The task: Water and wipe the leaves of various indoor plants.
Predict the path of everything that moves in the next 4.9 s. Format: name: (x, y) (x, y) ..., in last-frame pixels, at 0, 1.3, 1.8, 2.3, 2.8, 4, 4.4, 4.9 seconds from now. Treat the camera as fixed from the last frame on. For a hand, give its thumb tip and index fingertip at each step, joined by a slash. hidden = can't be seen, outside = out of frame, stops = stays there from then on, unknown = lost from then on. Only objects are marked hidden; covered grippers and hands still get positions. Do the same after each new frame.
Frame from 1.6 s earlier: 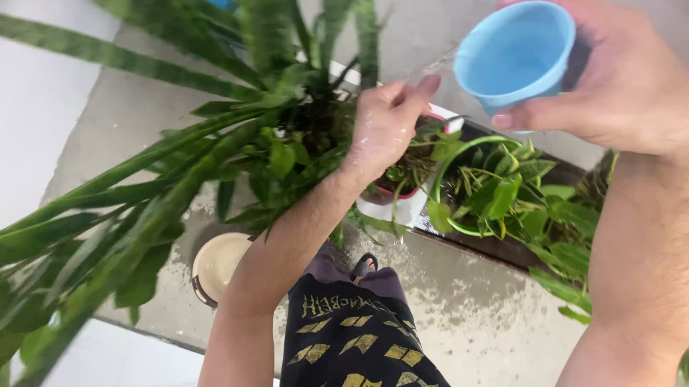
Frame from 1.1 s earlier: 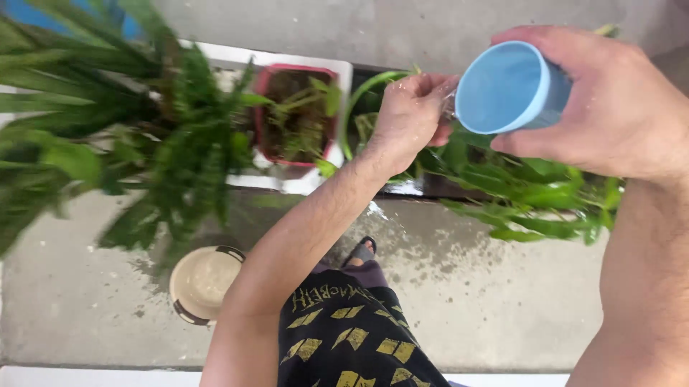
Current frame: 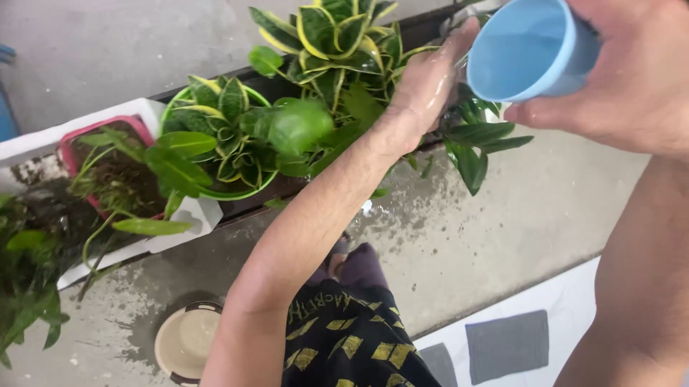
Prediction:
light blue plastic cup: (530, 51) (586, 29) outside (561, 175) (319, 270) (204, 294) (208, 286) (158, 332)
left hand: (468, 34)/(480, 44) (509, 44)/(509, 42) (494, 50)/(501, 42) (368, 180)/(343, 194) (217, 327)/(219, 328) (179, 341)/(183, 341) (178, 339)/(181, 338) (162, 347)/(168, 344)
right hand: (509, 112)/(519, 24) (587, 78)/outside (619, 52)/(615, 12) (535, 208)/(569, 144) (331, 281)/(313, 252) (199, 298)/(207, 288) (199, 290)/(207, 278) (159, 346)/(152, 322)

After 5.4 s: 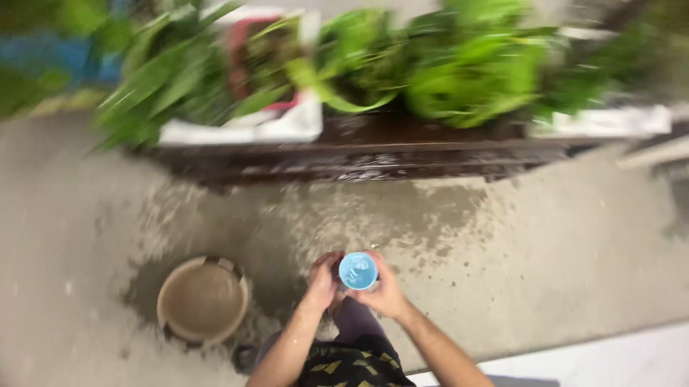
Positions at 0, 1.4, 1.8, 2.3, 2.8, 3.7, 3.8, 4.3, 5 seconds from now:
light blue plastic cup: (357, 272) outside outside outside outside outside outside outside (523, 188)
left hand: (336, 254)/(342, 252) (618, 7)/(591, 40) outside (549, 11)/(548, 1) (563, 47)/(562, 19) (613, 22)/(608, 24) (608, 33)/(605, 38) (591, 69)/(565, 52) (365, 172)/(355, 165)
right hand: (349, 291)/(358, 254) outside (683, 3)/outside outside (668, 2)/outside (675, 10)/outside (678, 16)/outside outside (515, 205)/(529, 176)

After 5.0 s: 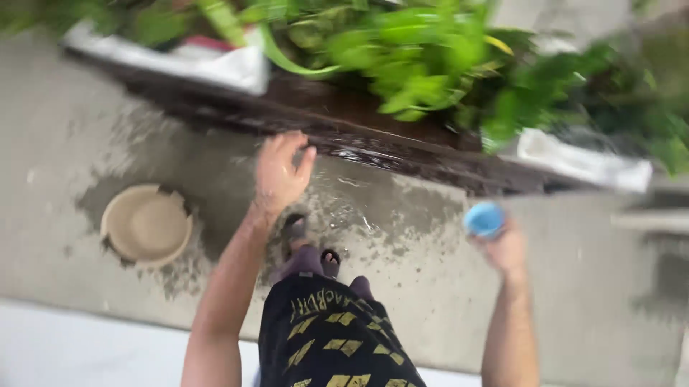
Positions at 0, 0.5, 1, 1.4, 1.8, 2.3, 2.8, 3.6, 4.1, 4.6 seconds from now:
light blue plastic cup: (484, 220) (317, 240) (263, 241) (237, 213) (233, 235) (213, 192) (196, 193) outside outside outside
left hand: (312, 152)/(305, 142) (243, 257)/(234, 253) (225, 273)/(225, 274) (198, 247)/(197, 246) (195, 217)/(193, 217) (196, 215)/(197, 217) (195, 191)/(209, 200) outside outside outside
right hand: (469, 234)/(496, 211) (316, 255)/(318, 223) (260, 254)/(263, 235) (233, 217)/(238, 208) (230, 228)/(235, 232) (204, 200)/(219, 185) (181, 207)/(207, 183) outside outside outside

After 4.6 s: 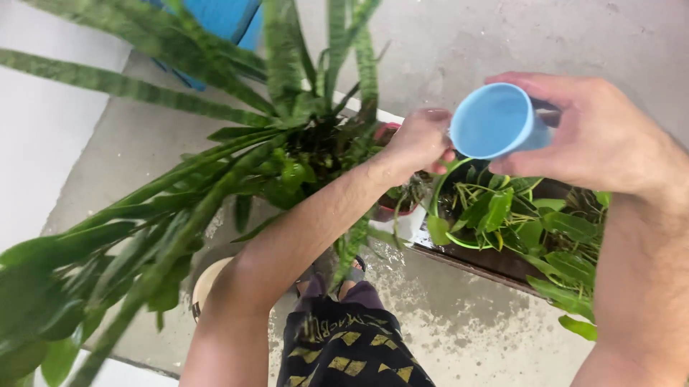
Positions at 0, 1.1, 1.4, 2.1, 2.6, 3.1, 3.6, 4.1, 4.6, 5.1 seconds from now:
light blue plastic cup: (497, 123) (478, 134) (486, 109) (437, 81) (454, 128) (388, 298) outside (261, 308) (225, 319) (230, 308)
left hand: (456, 116)/(467, 127) (436, 151)/(450, 116) (467, 146)/(454, 93) (388, 79)/(403, 79) (394, 158)/(363, 166) (190, 294)/(184, 283) outside (152, 364)/(144, 358) (167, 351)/(165, 344) (173, 346)/(172, 345)
right hand: (501, 169)/(488, 89) (497, 139)/(482, 139) (509, 114)/(483, 98) (478, 112)/(440, 41) (474, 164)/(474, 104) (377, 309)/(395, 285) (347, 373)/(370, 361) (250, 318)/(275, 291) (218, 329)/(233, 308) (220, 316)/(242, 297)

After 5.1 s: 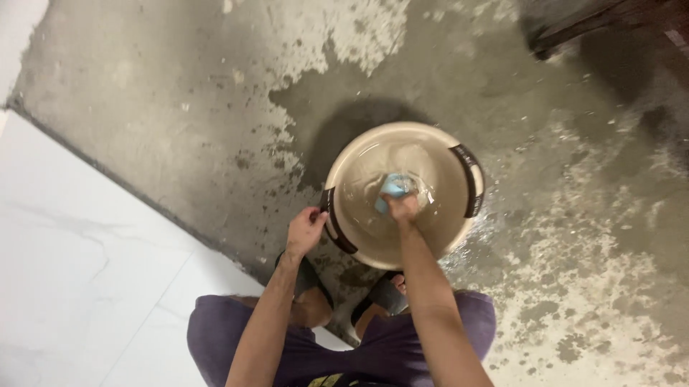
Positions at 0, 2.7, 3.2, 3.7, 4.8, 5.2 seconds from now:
light blue plastic cup: (393, 189) outside outside hidden hidden hidden
right hand: (378, 195)/(410, 180) outside outside unknown

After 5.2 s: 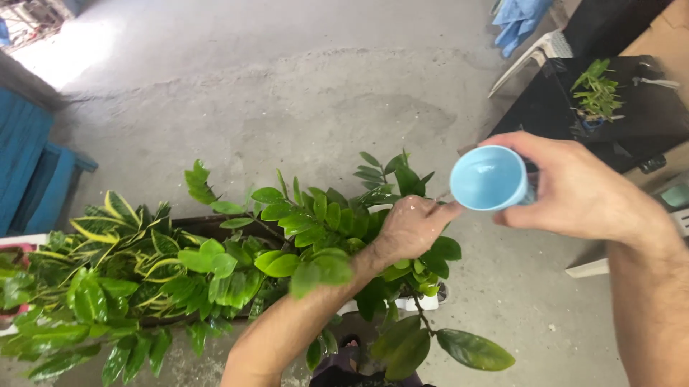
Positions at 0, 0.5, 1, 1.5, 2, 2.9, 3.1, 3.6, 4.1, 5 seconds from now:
light blue plastic cup: (492, 180) (513, 223) (516, 323) outside outside outside outside (419, 385) (520, 383) (332, 347)
left hand: (460, 207)/(441, 224) outside/(381, 289) outside/(386, 363) outside (467, 386)/(479, 377) (362, 361)/(343, 344) (385, 383)/(373, 356) (385, 365)/(403, 352) (277, 335)/(285, 335) (335, 318)/(341, 316)
right hand: (493, 220)/(477, 155) (518, 266)/(497, 193) (527, 374)/(500, 286) outside outside outside/(445, 383) outside/(415, 357) outside/(415, 351) outside/(521, 352) (337, 378)/(333, 317)

